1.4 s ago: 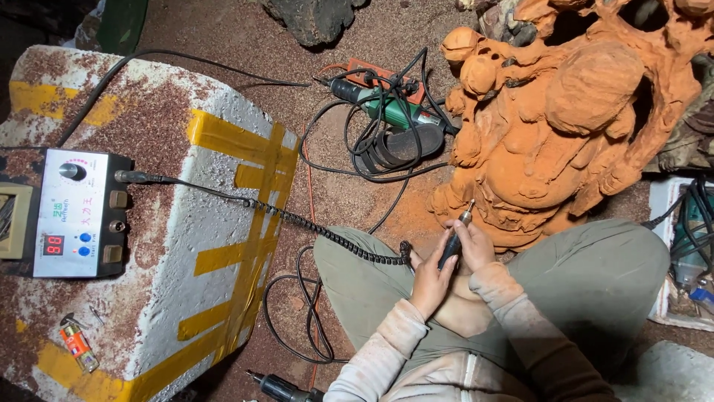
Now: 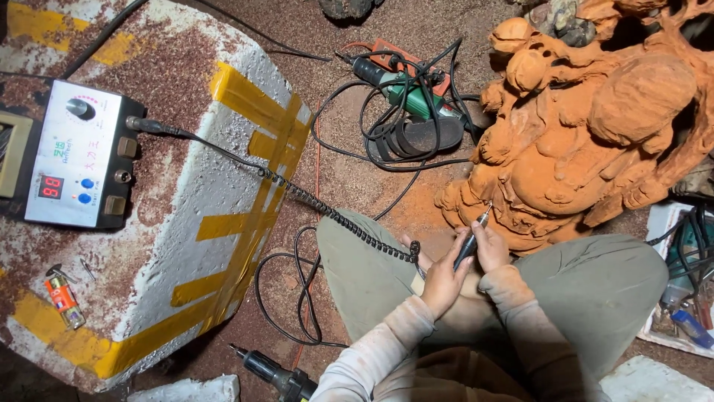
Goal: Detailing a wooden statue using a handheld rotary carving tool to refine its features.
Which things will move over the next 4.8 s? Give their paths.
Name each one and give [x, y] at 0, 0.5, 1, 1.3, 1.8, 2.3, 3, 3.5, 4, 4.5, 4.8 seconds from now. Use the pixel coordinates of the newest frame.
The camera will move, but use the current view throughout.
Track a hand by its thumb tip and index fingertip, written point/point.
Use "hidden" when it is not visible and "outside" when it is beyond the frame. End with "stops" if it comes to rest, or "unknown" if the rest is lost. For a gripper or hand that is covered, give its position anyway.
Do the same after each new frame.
right hand: [468, 220]/[463, 237] [469, 218]/[463, 235] [465, 224]/[464, 242] [464, 220]/[464, 239] [460, 218]/[459, 233] [461, 215]/[459, 230] [461, 214]/[456, 219] [466, 216]/[459, 221] [467, 220]/[462, 223] [463, 221]/[463, 232] [463, 217]/[462, 232]

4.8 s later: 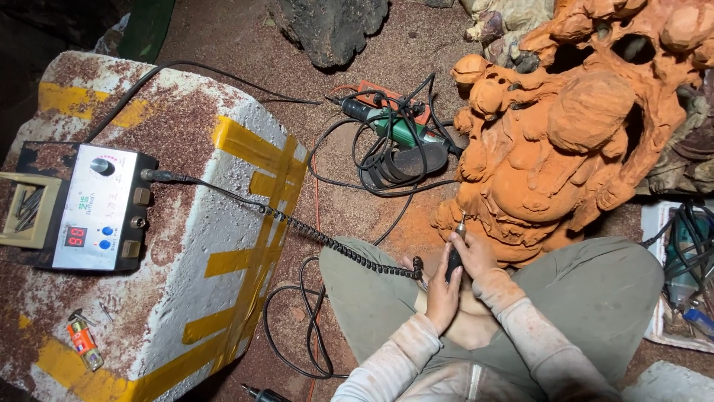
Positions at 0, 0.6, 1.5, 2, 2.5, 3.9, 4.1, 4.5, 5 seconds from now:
right hand: [452, 234]/[454, 249] [456, 231]/[451, 238] [457, 234]/[455, 247] [457, 234]/[458, 250] [459, 234]/[459, 251] [460, 238]/[467, 257] stops

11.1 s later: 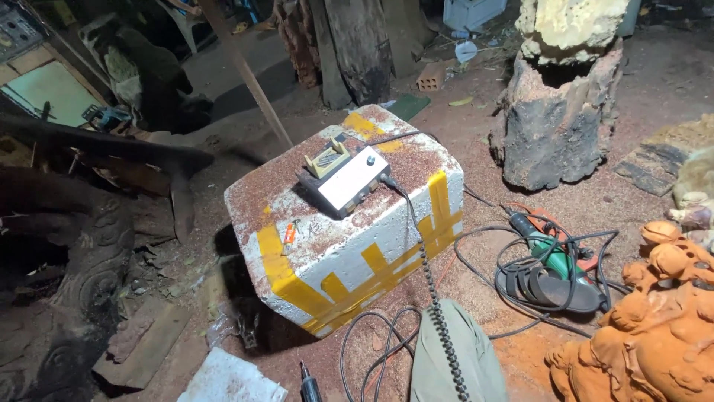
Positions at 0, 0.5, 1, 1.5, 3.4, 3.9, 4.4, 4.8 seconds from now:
beige tray of carving bits: [327, 160] [327, 160] [327, 160] [327, 160] [327, 160] [329, 175] [400, 227] [496, 354]

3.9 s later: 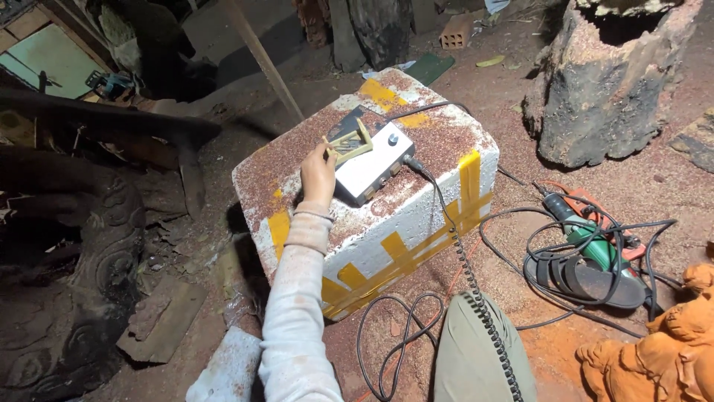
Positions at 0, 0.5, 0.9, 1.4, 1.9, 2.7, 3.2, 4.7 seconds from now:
beige tray of carving bits: [348, 142] [429, 204] [530, 341] [526, 360] [519, 364] [515, 366] [512, 367] [508, 382]
left hand: [337, 158]/[333, 150] [398, 213]/[400, 196] [498, 346]/[504, 335] [492, 370]/[497, 359] [494, 382]/[510, 365] [501, 382]/[508, 356] [501, 382]/[507, 363] [497, 385]/[491, 377]

